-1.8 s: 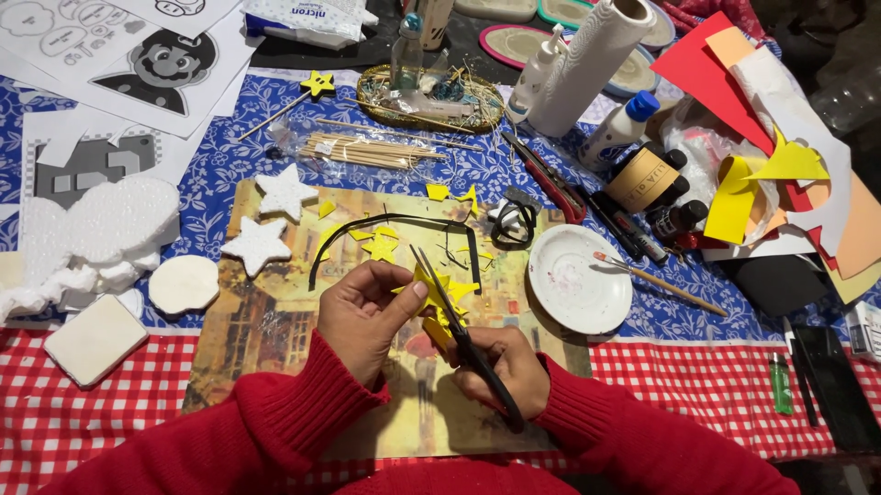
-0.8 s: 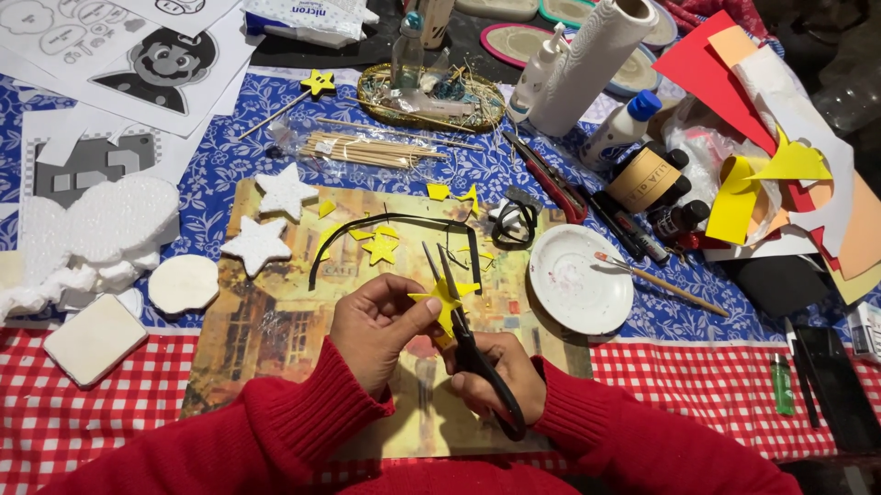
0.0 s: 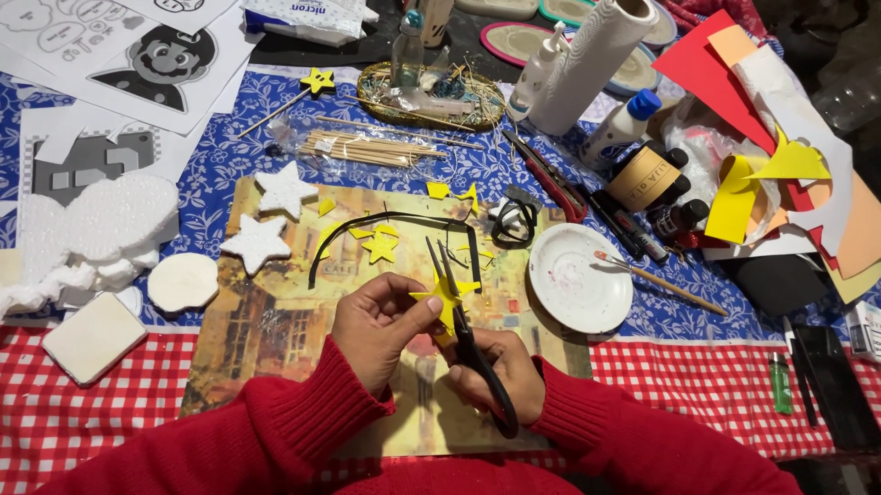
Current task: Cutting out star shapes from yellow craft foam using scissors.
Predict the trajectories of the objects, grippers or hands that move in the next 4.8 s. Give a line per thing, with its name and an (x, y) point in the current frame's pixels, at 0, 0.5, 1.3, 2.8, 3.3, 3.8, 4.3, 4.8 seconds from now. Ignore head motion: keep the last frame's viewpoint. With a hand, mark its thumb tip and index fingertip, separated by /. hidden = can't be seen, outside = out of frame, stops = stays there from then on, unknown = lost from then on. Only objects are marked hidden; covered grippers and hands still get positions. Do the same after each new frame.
yellow foam star: (439, 298) (435, 299) (427, 295) (438, 301) (443, 303) (442, 303) (417, 292) (423, 297)

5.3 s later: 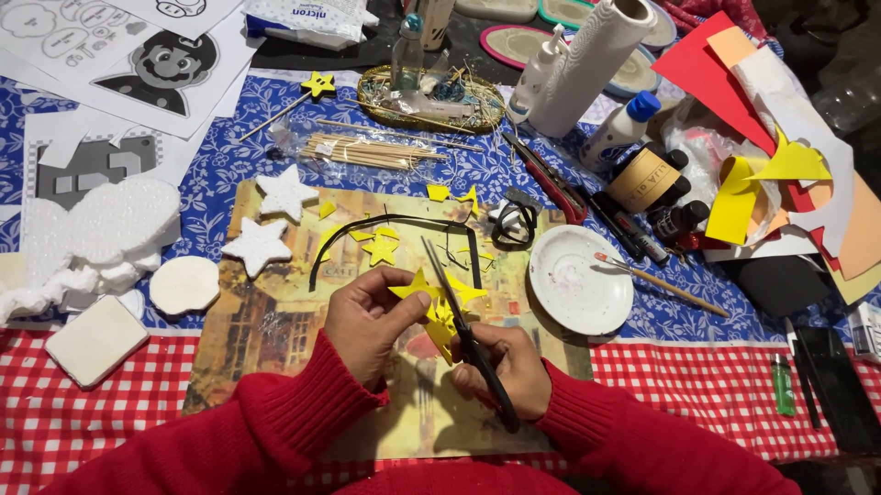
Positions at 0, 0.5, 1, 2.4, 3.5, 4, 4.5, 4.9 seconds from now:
yellow foam star: (417, 292) (415, 287) (420, 298) (417, 282) (427, 294) (420, 287) (411, 283) (434, 284)
left hand: (423, 300)/(420, 284) (422, 295)/(417, 285) (428, 305)/(425, 297) (430, 294)/(430, 293) (434, 304)/(436, 305) (430, 294)/(433, 301) (429, 296)/(414, 290) (428, 296)/(425, 300)
right hand: (457, 372)/(451, 356) (467, 373)/(455, 354) (458, 375)/(457, 355) (468, 372)/(462, 353) (461, 371)/(459, 352) (472, 361)/(464, 345) (470, 369)/(460, 350) (469, 374)/(463, 353)

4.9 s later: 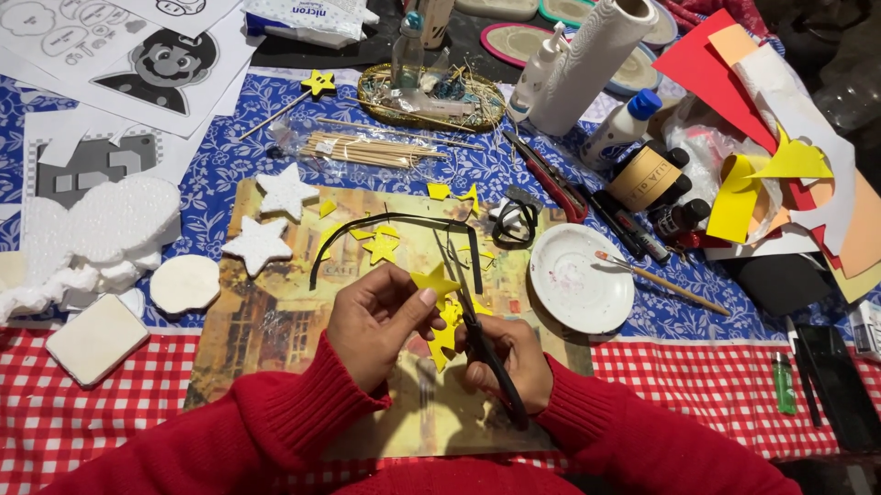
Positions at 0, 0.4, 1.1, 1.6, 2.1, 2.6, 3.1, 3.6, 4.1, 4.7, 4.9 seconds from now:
left hand: (428, 295)/(426, 300) (432, 300)/(429, 310) (436, 305)/(433, 316) (435, 306)/(431, 315) (422, 301)/(415, 289) (428, 303)/(423, 292) (429, 304)/(421, 292) (430, 304)/(422, 292) (425, 297)/(421, 287) (421, 289)/(421, 279) (414, 283)/(420, 280)
right hand: (469, 373)/(463, 352) (479, 366)/(459, 336) (473, 361)/(449, 334) (467, 357)/(451, 335) (471, 376)/(461, 351) (463, 371)/(460, 349) (465, 367)/(458, 347) (459, 367)/(456, 350) (472, 363)/(459, 341) (475, 381)/(463, 357) (476, 379)/(464, 355)

